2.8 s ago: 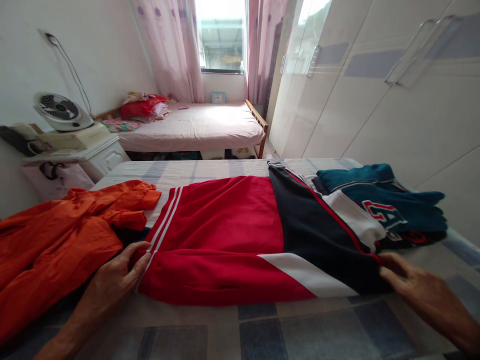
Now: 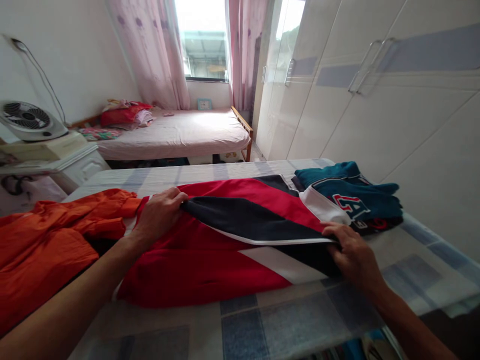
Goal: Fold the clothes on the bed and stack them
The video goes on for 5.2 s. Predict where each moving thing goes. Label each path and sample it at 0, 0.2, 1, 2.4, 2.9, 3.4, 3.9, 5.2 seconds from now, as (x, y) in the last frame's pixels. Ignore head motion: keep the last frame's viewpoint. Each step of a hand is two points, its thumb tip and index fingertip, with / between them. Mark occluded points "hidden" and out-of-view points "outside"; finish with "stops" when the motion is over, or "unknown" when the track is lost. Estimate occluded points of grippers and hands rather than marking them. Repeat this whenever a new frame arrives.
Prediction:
red, navy and white track jacket: (233, 238) (236, 237) (229, 238) (228, 234) (235, 251) (232, 248) (229, 249) (225, 251)
left hand: (183, 205)/(186, 204) (157, 237)/(165, 231) (164, 274)/(181, 251) (151, 193)/(155, 193) (142, 228)/(157, 224) (162, 217)/(166, 212) (161, 217)/(165, 211) (164, 205)/(163, 200)
right hand: (330, 242)/(322, 236) (329, 241)/(324, 237) (309, 249)/(295, 241) (297, 176)/(295, 174) (303, 199)/(297, 199) (283, 192)/(290, 194) (302, 185)/(297, 177) (313, 205)/(301, 197)

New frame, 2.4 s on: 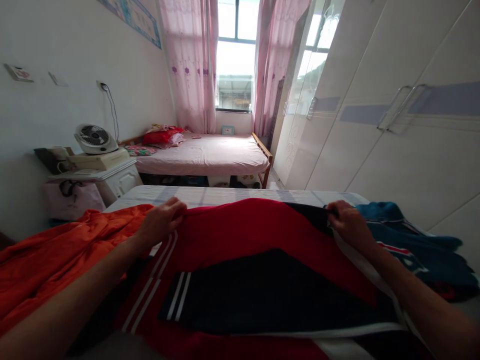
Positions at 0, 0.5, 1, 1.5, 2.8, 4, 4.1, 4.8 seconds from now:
red, navy and white track jacket: (251, 272) (258, 296) (253, 290) (250, 292) (247, 294) (253, 290) (255, 293) (259, 289)
left hand: (182, 216)/(184, 216) (169, 253)/(182, 249) (187, 241)/(189, 235) (185, 241)/(188, 235) (191, 229)/(189, 222) (194, 225)/(191, 226) (194, 224)/(196, 222) outside/(309, 325)
right hand: (329, 215)/(325, 212) (338, 243)/(329, 241) (310, 230)/(319, 233) (336, 227)/(330, 217) (352, 254)/(335, 240) (316, 257)/(312, 243) (319, 256)/(314, 242) outside

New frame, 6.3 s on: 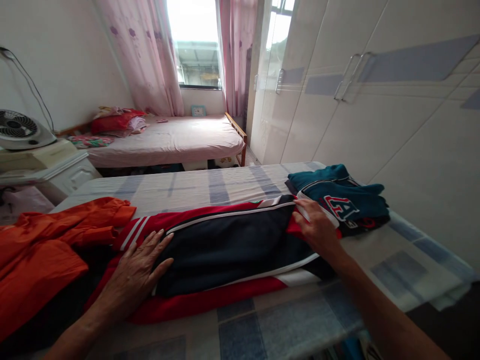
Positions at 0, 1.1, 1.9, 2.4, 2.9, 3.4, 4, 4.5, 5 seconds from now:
red, navy and white track jacket: (229, 252) (223, 249) (235, 248) (246, 245) (158, 280) (185, 262) (219, 253) (227, 254) (226, 254)
left hand: (169, 261)/(171, 234) (228, 241)/(227, 223) (258, 263)/(256, 240) (266, 238)/(261, 219) unknown
right hand: (297, 214)/(294, 203) (295, 230)/(296, 232) (326, 236)/(320, 235) (311, 209)/(305, 199) (143, 235)/(143, 226) (201, 216)/(213, 216) (258, 236)/(260, 236) (247, 200)/(243, 199) (252, 196)/(251, 198)

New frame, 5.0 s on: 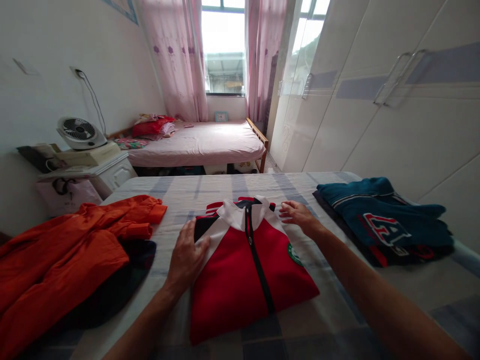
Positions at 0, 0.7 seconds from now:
left hand: (208, 236)/(200, 220) (201, 229)/(197, 220)
right hand: (278, 206)/(276, 208) (267, 224)/(262, 228)

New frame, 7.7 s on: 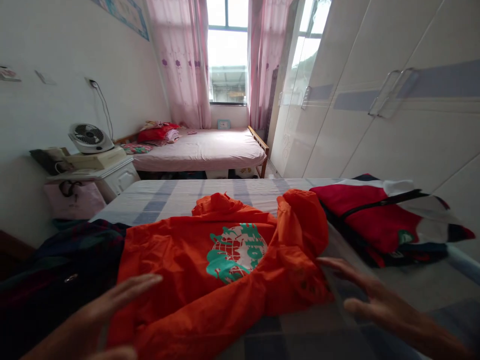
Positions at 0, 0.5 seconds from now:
right hand: (340, 297)/(320, 263) (326, 259)/(312, 250)

